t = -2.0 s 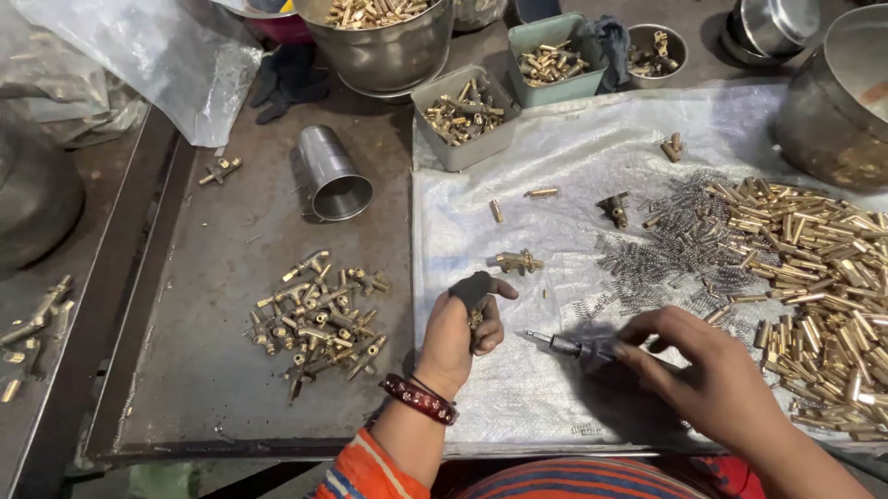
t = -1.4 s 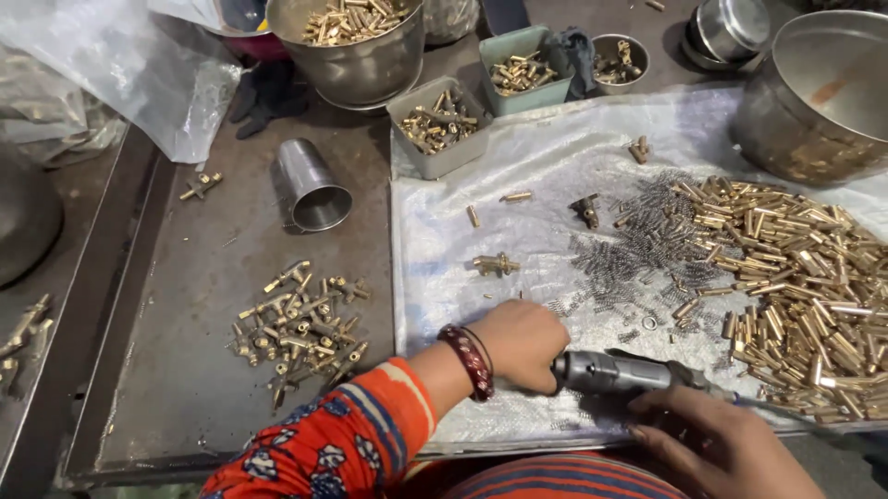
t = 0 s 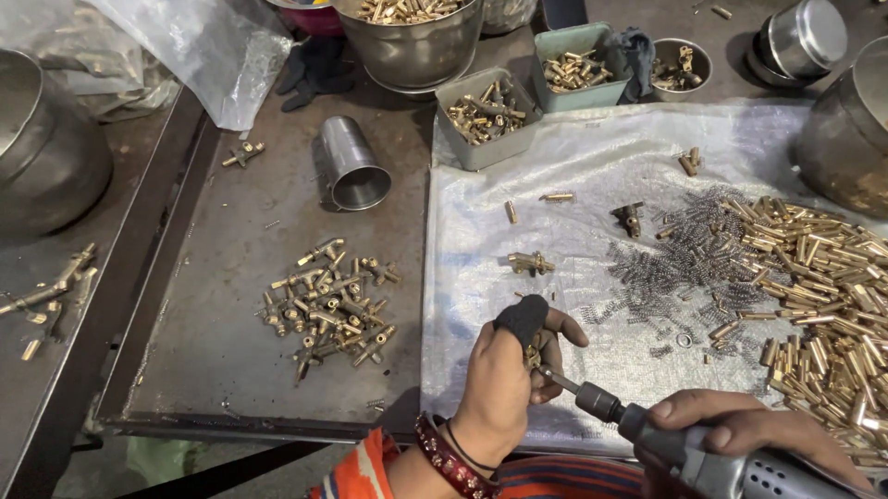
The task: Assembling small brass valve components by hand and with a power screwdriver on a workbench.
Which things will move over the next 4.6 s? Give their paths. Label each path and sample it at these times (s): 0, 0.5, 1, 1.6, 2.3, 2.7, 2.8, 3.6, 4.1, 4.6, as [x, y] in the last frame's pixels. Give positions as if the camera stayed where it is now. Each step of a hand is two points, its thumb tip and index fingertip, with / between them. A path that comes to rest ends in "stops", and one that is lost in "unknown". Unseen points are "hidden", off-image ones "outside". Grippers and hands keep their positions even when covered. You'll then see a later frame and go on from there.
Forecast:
power screwdriver: [721, 464] [729, 461] [722, 459] [800, 389] [803, 384] [803, 415] [770, 436] [724, 468] [721, 471] [729, 461]
brass valve body: [530, 262] [530, 262] [530, 262] [530, 262] [535, 260] [548, 336] [561, 343] [540, 365] [548, 373] [549, 385]
left hand: [531, 300]/[575, 345] [529, 322]/[570, 324] [547, 329]/[585, 342] [363, 285]/[371, 253] [530, 273]/[541, 259] [560, 287]/[586, 324] [567, 299]/[600, 339] [542, 309]/[585, 338] [552, 336]/[588, 349] [553, 345]/[593, 355]
right hand: [798, 456]/[718, 439] [767, 458]/[723, 419] [750, 460]/[706, 421] [827, 366]/[785, 371] [830, 379]/[801, 369] outside [845, 432]/[835, 382] [793, 463]/[736, 442] [766, 492]/[730, 469] [746, 478]/[729, 434]

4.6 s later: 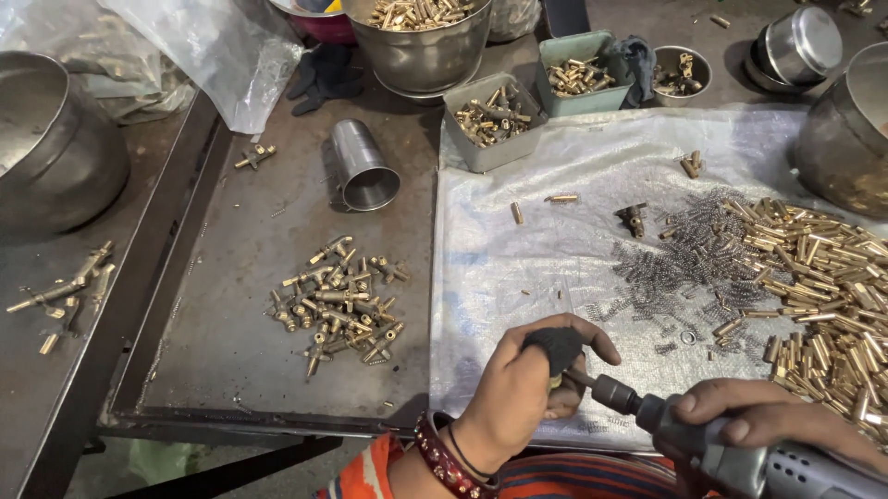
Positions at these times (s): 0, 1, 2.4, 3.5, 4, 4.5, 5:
power screwdriver: [735, 455] hidden hidden [779, 335] stops
dark brass valve body: [633, 218] [633, 218] [554, 287] [576, 299] [565, 296] [590, 315] [584, 335]
left hand: [561, 340]/[601, 350] [558, 293]/[576, 272] [575, 292]/[585, 284] [583, 320]/[603, 305] [581, 310]/[593, 301] [577, 339]/[599, 317] [593, 312]/[598, 333]

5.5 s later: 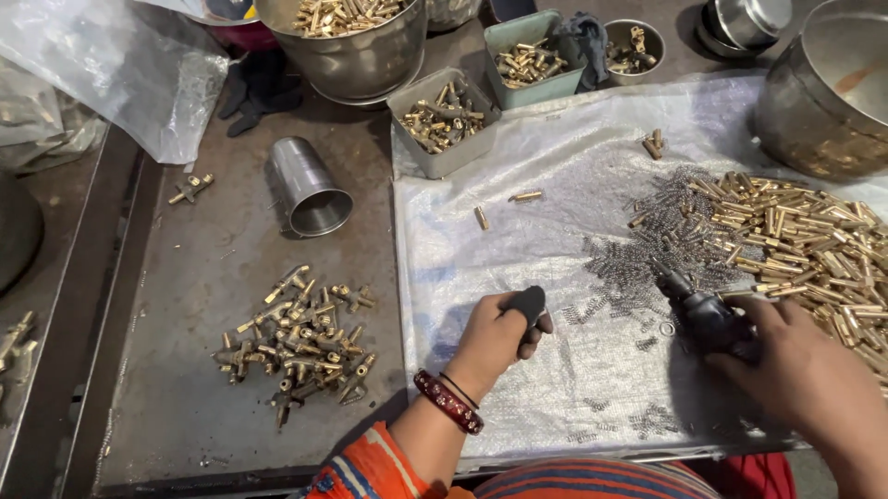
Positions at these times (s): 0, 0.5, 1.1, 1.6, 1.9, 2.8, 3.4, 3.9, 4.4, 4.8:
power screwdriver: [742, 340] [880, 259] outside outside outside outside [841, 327] [754, 462] [683, 459] outside
dark brass valve body: [527, 330] [530, 322] [523, 330] [520, 323] [537, 330] hidden hidden hidden [558, 410] [532, 409]
left hand: [539, 300]/[548, 329] [535, 288]/[545, 330] [531, 292]/[543, 324] [517, 281]/[539, 319] [528, 289]/[548, 325] [560, 328]/[563, 335] [545, 333]/[564, 337] [591, 436]/[594, 394] [600, 472]/[578, 427] outside/[593, 473]
right hand: [715, 355]/[735, 301] [814, 311]/[842, 273] [718, 353]/[705, 324] [677, 342]/[675, 317] [559, 333]/[561, 317] [804, 289]/[834, 270] unknown

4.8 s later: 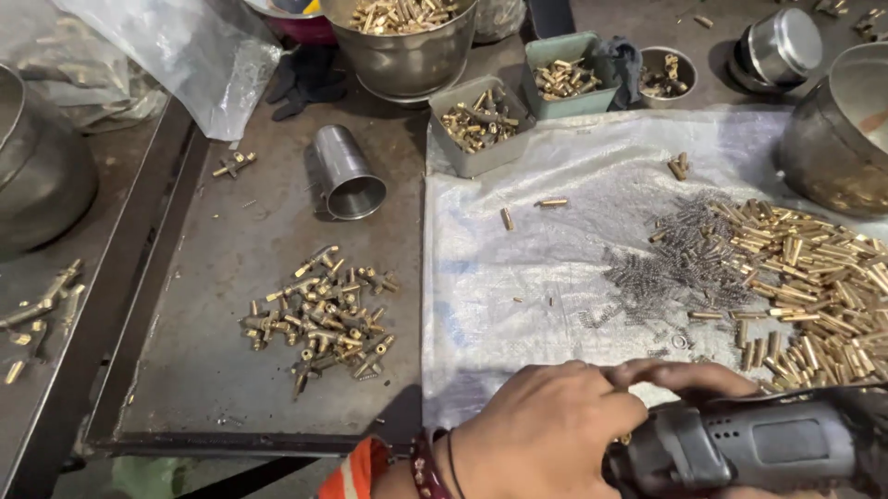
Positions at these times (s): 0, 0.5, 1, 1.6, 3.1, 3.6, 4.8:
power screwdriver: [756, 444] [708, 454] [718, 449] [727, 380] [715, 435] [699, 430] [729, 432]
dark brass valve body: [557, 369] [525, 362] [522, 362] [518, 366] [480, 338] hidden hidden
pile of brass valves: [320, 316] [320, 316] [320, 316] [320, 316] [320, 316] [324, 316] [207, 271]
left hand: [635, 485]/[611, 430] [534, 308]/[572, 339] [525, 301]/[573, 336] [516, 317]/[557, 322] [483, 307]/[505, 299] [366, 278]/[354, 251] [334, 307]/[329, 268]
right hand: [726, 478]/[675, 349] [761, 482]/[740, 422] [745, 450]/[719, 406] [722, 380]/[690, 333] [662, 455]/[653, 381] [631, 449]/[629, 389] [655, 432]/[662, 377]

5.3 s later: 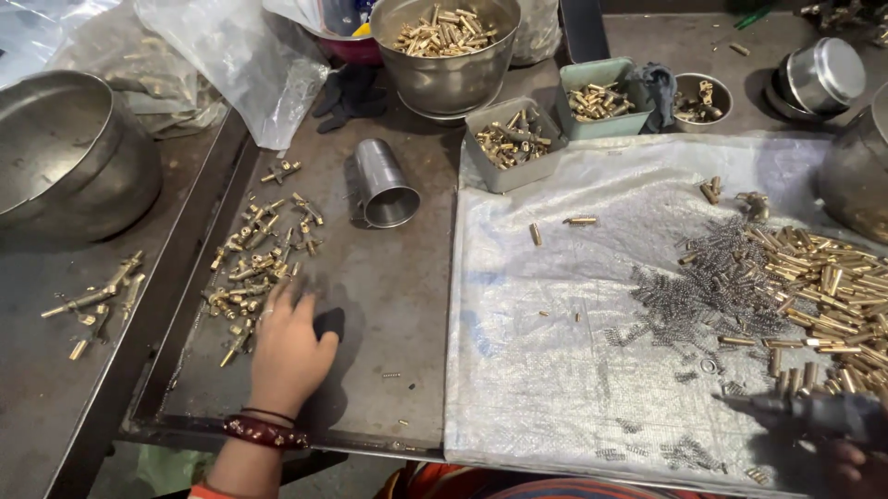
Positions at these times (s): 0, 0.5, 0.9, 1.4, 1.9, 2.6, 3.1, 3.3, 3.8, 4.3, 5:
power screwdriver: [788, 418] [794, 399] [796, 391] [778, 379] stops
pile of brass valves: [258, 274] [258, 274] [258, 274] [258, 274] [258, 274] [258, 274] [262, 260] [267, 262] [305, 308] [382, 345] [394, 335]
left hand: [327, 332]/[315, 291] [456, 371]/[460, 327] outside/[653, 435] [668, 344]/[699, 291] unknown

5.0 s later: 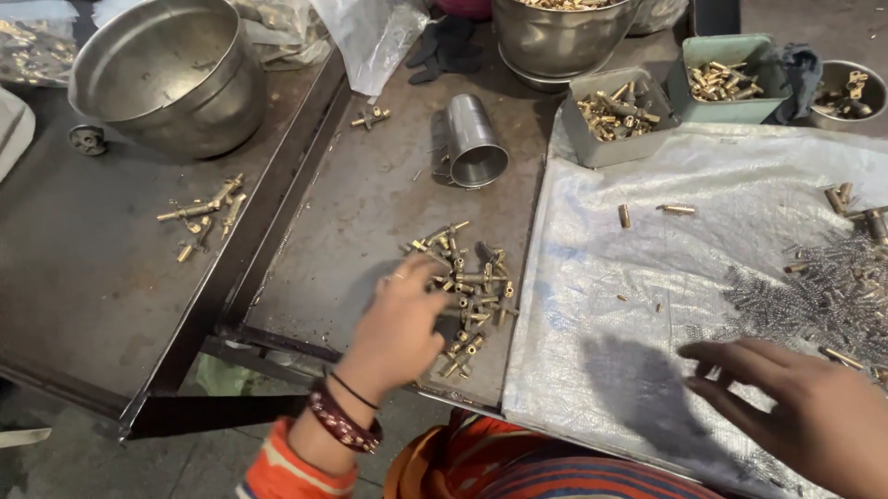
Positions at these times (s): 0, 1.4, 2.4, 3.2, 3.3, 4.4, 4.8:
pile of brass valves: [458, 295] [442, 303] [417, 300] [435, 283] stops
handful of brass valves: hidden [588, 358] [371, 340] [494, 325] [498, 321] [502, 326] [504, 326]
left hand: [429, 325]/[447, 294] [563, 360]/[592, 344] [348, 304]/[368, 301] [484, 339]/[487, 295] [487, 336]/[489, 297] [496, 339]/[500, 298] [489, 355]/[495, 292]
right hand: [698, 392]/[686, 354] [616, 354]/[617, 357] [442, 302]/[429, 277] [523, 294]/[514, 329] [528, 294]/[517, 327] [536, 293]/[541, 335] [536, 289]/[544, 332]

